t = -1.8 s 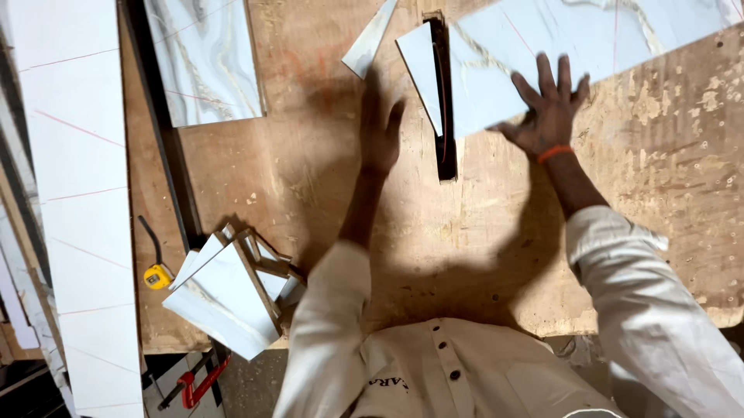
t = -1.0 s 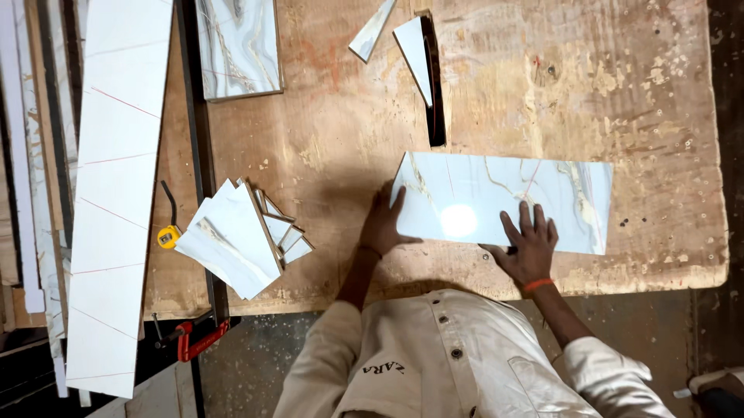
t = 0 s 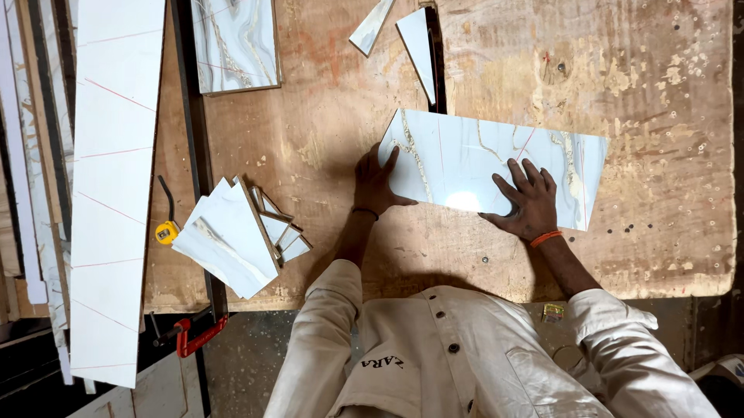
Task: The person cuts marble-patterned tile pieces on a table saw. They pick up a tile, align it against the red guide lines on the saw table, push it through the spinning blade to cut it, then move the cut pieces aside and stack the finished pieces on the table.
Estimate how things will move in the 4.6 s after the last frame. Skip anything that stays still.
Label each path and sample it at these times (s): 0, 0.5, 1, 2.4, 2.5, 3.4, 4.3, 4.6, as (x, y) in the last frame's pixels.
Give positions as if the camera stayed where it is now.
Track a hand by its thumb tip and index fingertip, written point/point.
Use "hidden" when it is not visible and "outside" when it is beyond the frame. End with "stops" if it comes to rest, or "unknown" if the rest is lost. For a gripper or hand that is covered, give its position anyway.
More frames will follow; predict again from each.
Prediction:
pale marble tile with gold veins: (491, 168) (492, 159) (493, 134) (454, 192) (453, 191) (447, 151) (447, 123) (448, 100)
left hand: (415, 204)/(398, 146) (414, 198)/(397, 137) (413, 176)/(395, 111) (381, 254)/(348, 216) (427, 260)/(399, 201) (419, 220)/(398, 156) (419, 197)/(399, 129) (420, 176)/(398, 103)
right hand: (482, 217)/(494, 178) (482, 211)/(494, 171) (479, 188)/(492, 146) (486, 235)/(507, 189) (486, 230)/(509, 186) (475, 196)/(502, 151) (471, 169)/(500, 119) (469, 137)/(499, 91)

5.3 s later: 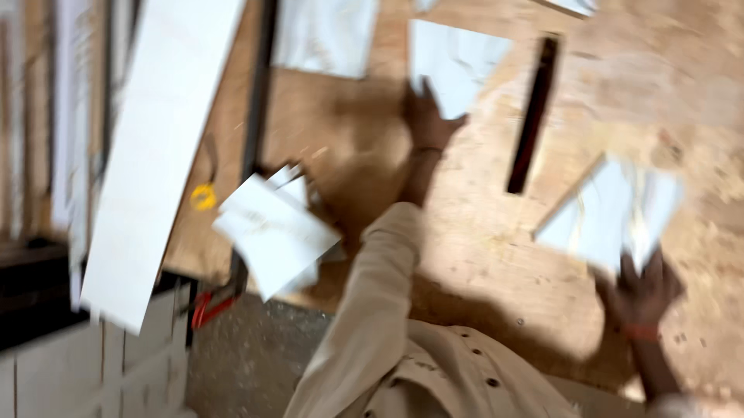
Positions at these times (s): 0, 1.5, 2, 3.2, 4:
pale marble tile with gold veins: (616, 215) (562, 246) (530, 238) (477, 183) (478, 171)
white tile piece with a speckled gold vein: (277, 235) (262, 224) (250, 246) stops
pale trapezoid tile piece with a thin vein: (456, 64) (378, 194) (361, 208) (372, 206) (372, 206)
left hand: (474, 117)/(424, 67) (354, 222)/(345, 185) (376, 248)/(368, 217) (458, 232)/(475, 170) (462, 223)/(482, 157)
right hand: (586, 268)/(622, 243) (548, 300)/(569, 286) (526, 285)/(547, 271) (480, 251)/(501, 201) (481, 238)/(508, 189)

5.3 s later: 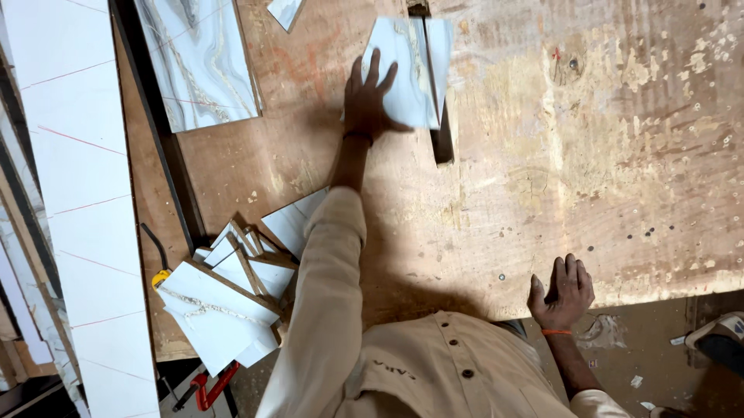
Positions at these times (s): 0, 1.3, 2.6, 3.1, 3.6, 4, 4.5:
pale marble tile with gold veins: (398, 72) (318, 216) (311, 232) stops
marble tile with dark grey swirls: (200, 63) (200, 63) (534, 204) (537, 192) (564, 125) (556, 123) (557, 120)
left hand: (414, 132)/(399, 53) (382, 261)/(363, 235) (418, 210)/(418, 199) (450, 264)/(413, 215) (433, 184)/(421, 153) (433, 186)/(414, 156) (431, 179)/(414, 149)
right hand: (534, 275)/(559, 258) (356, 212)/(376, 180) (457, 277)/(458, 280) (490, 251)/(502, 193) (476, 219)/(487, 176) (471, 217)/(476, 181) (483, 206)/(494, 164)

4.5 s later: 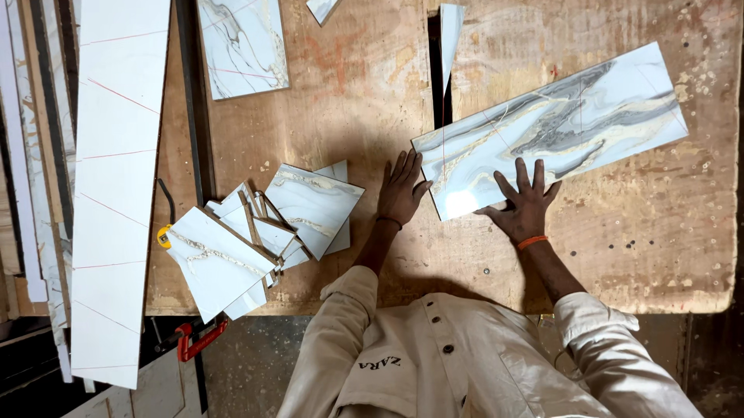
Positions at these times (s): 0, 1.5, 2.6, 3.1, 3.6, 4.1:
marble tile with dark grey swirls: (551, 131) (551, 82) (578, 131) (515, 219) (495, 185) (496, 182)
left hand: (432, 180)/(419, 150) (430, 142)/(420, 113) (446, 237)/(423, 192) (428, 238)/(402, 178) (422, 217)/(388, 155) (422, 214)/(402, 150)
right hand: (478, 212)/(492, 173) (473, 172)/(490, 133) (497, 223)/(526, 184) (480, 251)/(491, 204) (468, 228)/(488, 178) (471, 225)/(491, 181)

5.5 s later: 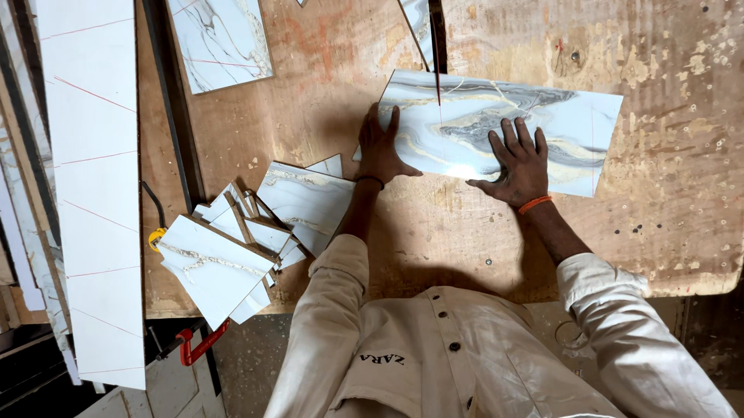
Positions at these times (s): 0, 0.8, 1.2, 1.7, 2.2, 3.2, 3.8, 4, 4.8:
marble tile with dark grey swirls: (498, 130) (534, 51) (601, 145) (492, 205) (471, 180) (448, 147) (448, 143) (449, 139) (447, 105)
narrow grey-streaked trapezoid tile piece: hidden (399, 40) (361, 81) (312, 209) (304, 210) (319, 226) stops
left hand: (420, 175)/(396, 102) (416, 109)/(389, 26) (394, 139)/(354, 81) (375, 187)/(342, 161) (362, 194)/(359, 182) (434, 211)/(406, 162) (421, 214)/(407, 164) (421, 211)/(407, 160) (423, 184)/(406, 127)
right hand: (467, 183)/(489, 132) (460, 104)/(487, 41) (534, 188)/(570, 140) (474, 262)/(474, 217) (489, 230)/(520, 178) (477, 196)/(492, 150) (476, 192)/(492, 146) (475, 188)/(492, 143) (471, 154)/(490, 106)

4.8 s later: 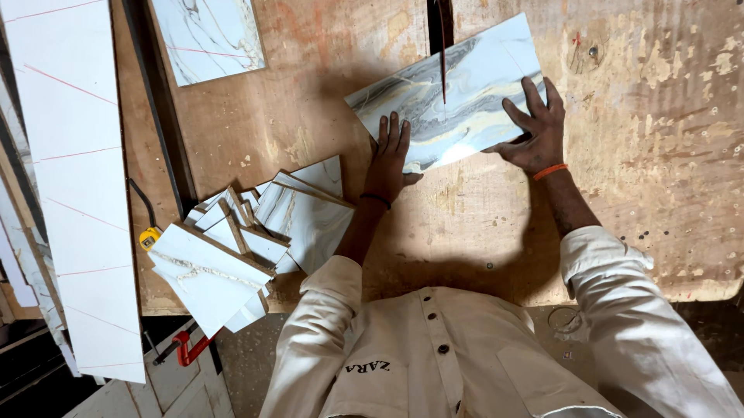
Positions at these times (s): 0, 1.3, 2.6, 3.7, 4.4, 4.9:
marble tile with dark grey swirls: (451, 96) (512, 192) (476, 186) (480, 149) (482, 146) (483, 139)
wide grey-swirled trapezoid tile piece: hidden (327, 211) (297, 214) stops
left hand: (423, 178)/(407, 119) (364, 225)/(331, 216) (459, 241)/(453, 214) (428, 190)/(429, 163) (427, 186)/(429, 160) (428, 181)/(430, 155)
right hand: (475, 150)/(497, 100) (508, 244)/(523, 221) (498, 224)/(505, 173) (471, 203)/(491, 161) (469, 201)/(490, 156) (468, 196)/(490, 151)

